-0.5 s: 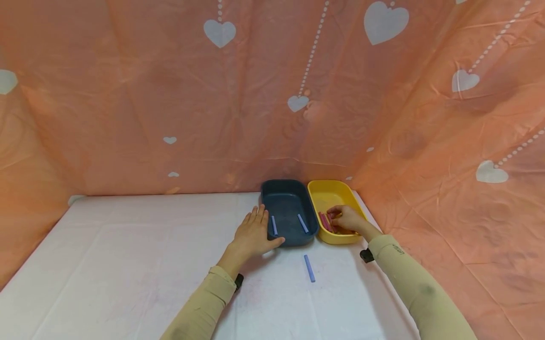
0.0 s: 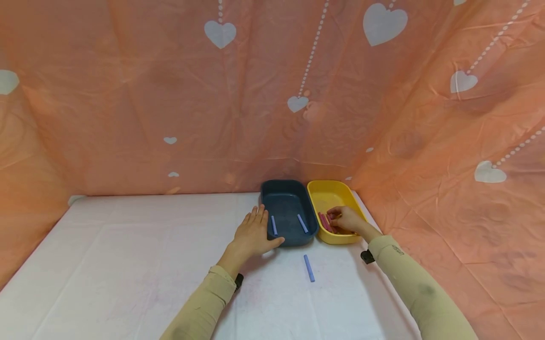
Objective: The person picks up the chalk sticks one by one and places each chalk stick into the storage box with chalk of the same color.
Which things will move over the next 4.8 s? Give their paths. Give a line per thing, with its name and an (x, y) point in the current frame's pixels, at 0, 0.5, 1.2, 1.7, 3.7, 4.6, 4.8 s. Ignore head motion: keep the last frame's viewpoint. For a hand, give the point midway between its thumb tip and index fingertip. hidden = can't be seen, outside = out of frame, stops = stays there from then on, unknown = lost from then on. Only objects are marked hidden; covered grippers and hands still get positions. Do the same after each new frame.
right hand: (326, 219) (328, 218) (329, 219) (322, 229) (301, 263) stops

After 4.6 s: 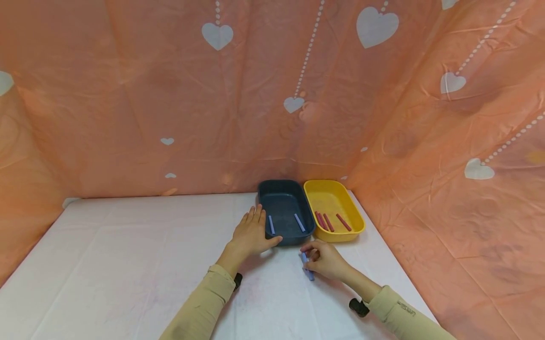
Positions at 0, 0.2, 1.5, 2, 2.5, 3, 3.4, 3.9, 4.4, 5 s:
blue chalk stick: (307, 266) (307, 264) (299, 230) (293, 222) (287, 221) (282, 225) stops
right hand: (299, 260) (300, 258) (295, 222) (290, 214) (283, 214) (276, 219) stops

